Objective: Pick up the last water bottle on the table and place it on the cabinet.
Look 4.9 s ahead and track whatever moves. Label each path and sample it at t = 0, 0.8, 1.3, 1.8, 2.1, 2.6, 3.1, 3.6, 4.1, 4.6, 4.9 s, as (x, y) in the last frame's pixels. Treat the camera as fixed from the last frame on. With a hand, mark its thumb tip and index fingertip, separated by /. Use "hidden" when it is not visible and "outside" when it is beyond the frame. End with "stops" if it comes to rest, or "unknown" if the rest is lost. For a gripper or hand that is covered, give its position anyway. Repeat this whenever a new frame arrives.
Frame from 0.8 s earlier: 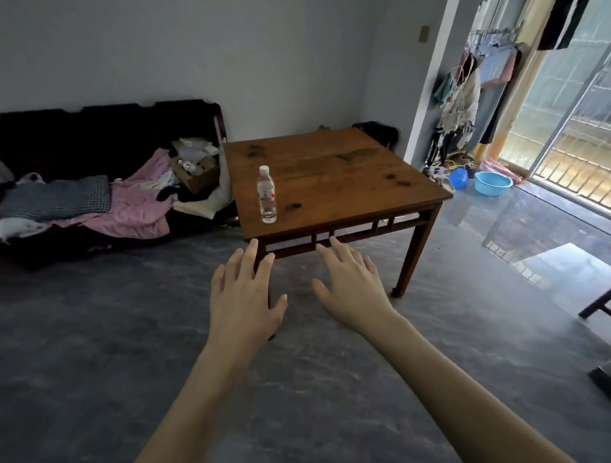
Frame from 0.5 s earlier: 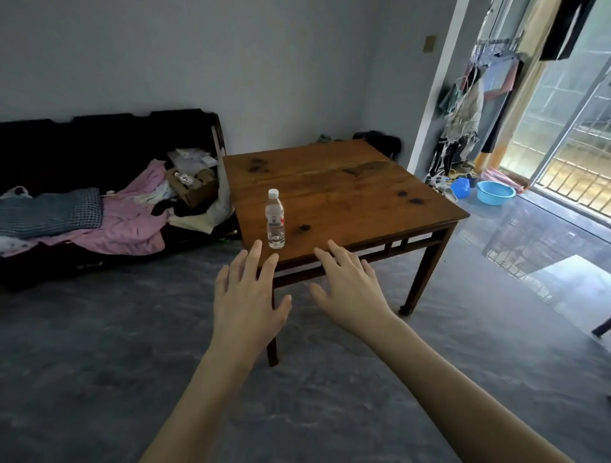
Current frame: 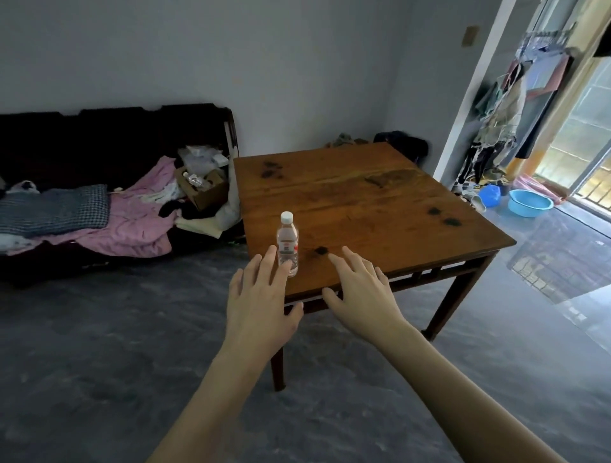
clear plastic water bottle with white cap: (287, 246) (287, 246) (287, 246) (287, 246) (289, 240) (292, 175) (317, 170) (352, 173) (400, 173) (423, 169) (452, 176)
left hand: (305, 297)/(288, 252) (293, 214)/(279, 189) (299, 218)/(290, 192) (295, 241)/(292, 216) (293, 240)/(295, 222) (299, 173)/(294, 149) (324, 168)/(322, 142) (361, 172)/(360, 143) (411, 173)/(414, 143) (427, 170)/(439, 140) (454, 179)/(474, 146)
right hand: (324, 287)/(330, 250) (302, 206)/(301, 185) (298, 192)/(299, 176) (294, 201)/(294, 186) (299, 209)/(299, 196) (309, 197)/(306, 201) (325, 197)/(314, 202) (357, 203)/(345, 207) (398, 205)/(385, 208) (419, 207)/(408, 212) (442, 218)/(431, 217)

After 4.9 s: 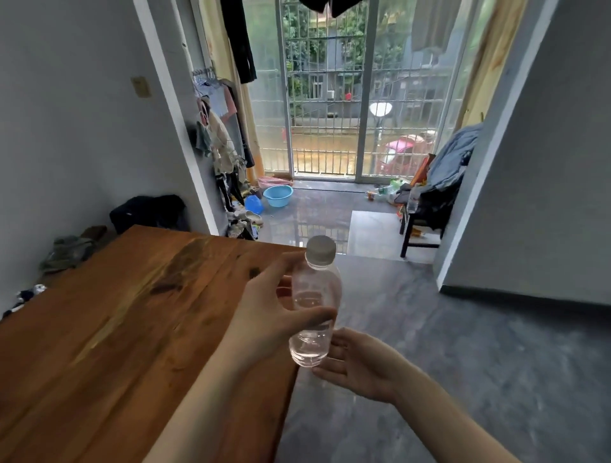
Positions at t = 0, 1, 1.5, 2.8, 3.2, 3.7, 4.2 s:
clear plastic water bottle with white cap: (315, 304) outside hidden hidden hidden hidden hidden
left hand: (334, 318)/(317, 260) outside unknown
right hand: (325, 337)/(310, 342) outside outside unknown

